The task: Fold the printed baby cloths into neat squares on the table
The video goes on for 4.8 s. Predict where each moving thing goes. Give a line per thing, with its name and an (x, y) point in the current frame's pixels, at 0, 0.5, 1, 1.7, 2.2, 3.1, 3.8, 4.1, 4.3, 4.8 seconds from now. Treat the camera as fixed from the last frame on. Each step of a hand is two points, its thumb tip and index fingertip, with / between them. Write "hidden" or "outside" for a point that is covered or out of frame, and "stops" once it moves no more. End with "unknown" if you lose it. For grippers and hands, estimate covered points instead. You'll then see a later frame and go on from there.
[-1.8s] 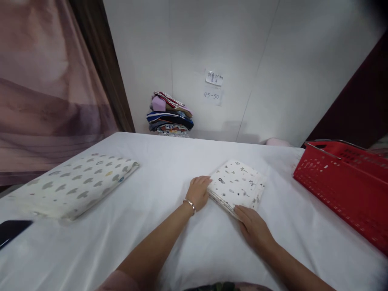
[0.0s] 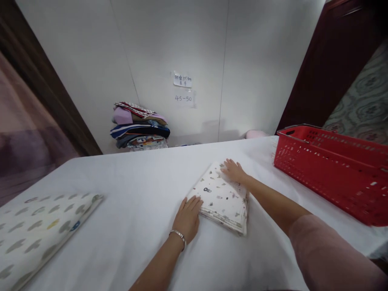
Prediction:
left hand: (194, 216)/(204, 202) (195, 215)/(204, 202) (197, 215)/(204, 201) (202, 214)/(205, 203) (201, 215)/(205, 203) stops
right hand: (222, 171)/(224, 164) (232, 174)/(234, 169) (240, 194)/(234, 192) (241, 224)/(235, 223) (246, 229)/(238, 226) (243, 228)/(237, 227) (246, 234)/(236, 227) (244, 237)/(236, 227) (243, 231)/(235, 227) (247, 230)/(238, 227)

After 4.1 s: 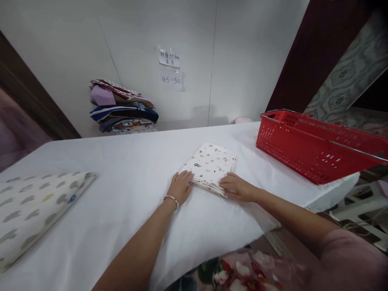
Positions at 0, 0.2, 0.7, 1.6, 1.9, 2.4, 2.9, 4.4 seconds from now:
right hand: (226, 196)/(220, 190) (225, 192)/(220, 190) (229, 191)/(222, 189) (229, 198)/(220, 189) (228, 195)/(220, 187) (228, 195)/(221, 190) (227, 198)/(220, 191) (228, 184)/(225, 180)

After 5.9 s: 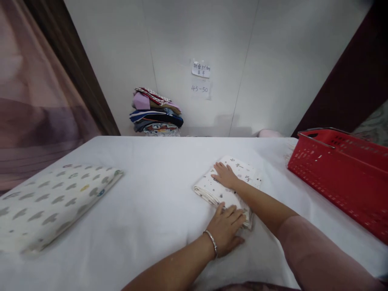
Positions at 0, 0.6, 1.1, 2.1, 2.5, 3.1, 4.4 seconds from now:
folded white cloth with small prints: (230, 188) (229, 187) (227, 189) (229, 188) (211, 186) (210, 187) (212, 192)
left hand: (247, 243)/(249, 217) (248, 244)/(249, 216) (246, 245)/(248, 216) (202, 182)/(200, 179) (182, 196)/(179, 190) (203, 203)/(201, 191) (205, 203)/(201, 190)
right hand: (213, 175)/(214, 165) (202, 182)/(201, 171) unknown

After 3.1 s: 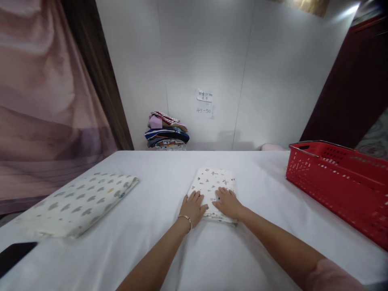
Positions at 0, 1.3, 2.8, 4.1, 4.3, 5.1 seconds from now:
left hand: (206, 205)/(204, 196) (208, 205)/(205, 195) (232, 221)/(229, 213) (238, 222)/(235, 214) (234, 211)/(231, 210) (235, 218)/(235, 215)

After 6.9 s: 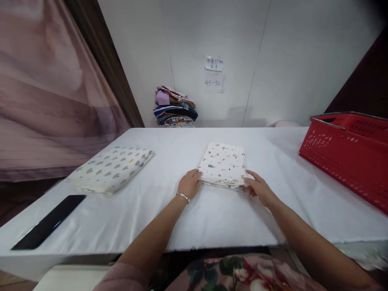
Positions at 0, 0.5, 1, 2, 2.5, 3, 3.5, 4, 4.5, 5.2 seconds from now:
folded white cloth with small prints: (223, 164) (223, 164) (222, 164) (221, 164) (221, 163) (220, 163) (224, 165) (228, 169) (230, 171) (226, 168)
left hand: (200, 181)/(203, 174) (205, 179)/(208, 174) (200, 177)/(202, 170) (195, 176)/(195, 173) (209, 179)/(214, 169) (221, 186)/(222, 174) (209, 172)/(206, 172) (219, 176)/(218, 167) unknown
right hand: (244, 178)/(246, 171) (245, 174)/(244, 169) (243, 176)/(243, 170) (238, 183)/(239, 173) (237, 185)/(234, 179) (246, 169)/(245, 166) (239, 157)/(244, 148) (226, 152)/(228, 144) (220, 152)/(222, 146) (211, 154)/(212, 148)

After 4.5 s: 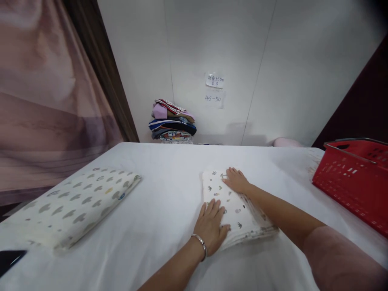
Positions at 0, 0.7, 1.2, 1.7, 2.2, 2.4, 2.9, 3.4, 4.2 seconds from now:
folded white cloth with small prints: (235, 205) (232, 205) (233, 203) (235, 200) (232, 198) (232, 198) (232, 199) (233, 200) (224, 199)
right hand: (222, 180)/(225, 171) (212, 183)/(213, 173) (251, 194)/(247, 190) (285, 228)/(278, 224) (270, 221)/(273, 225) (270, 223)/(272, 226) (275, 224)/(277, 227) (275, 226)/(276, 234) (254, 243)/(250, 217)

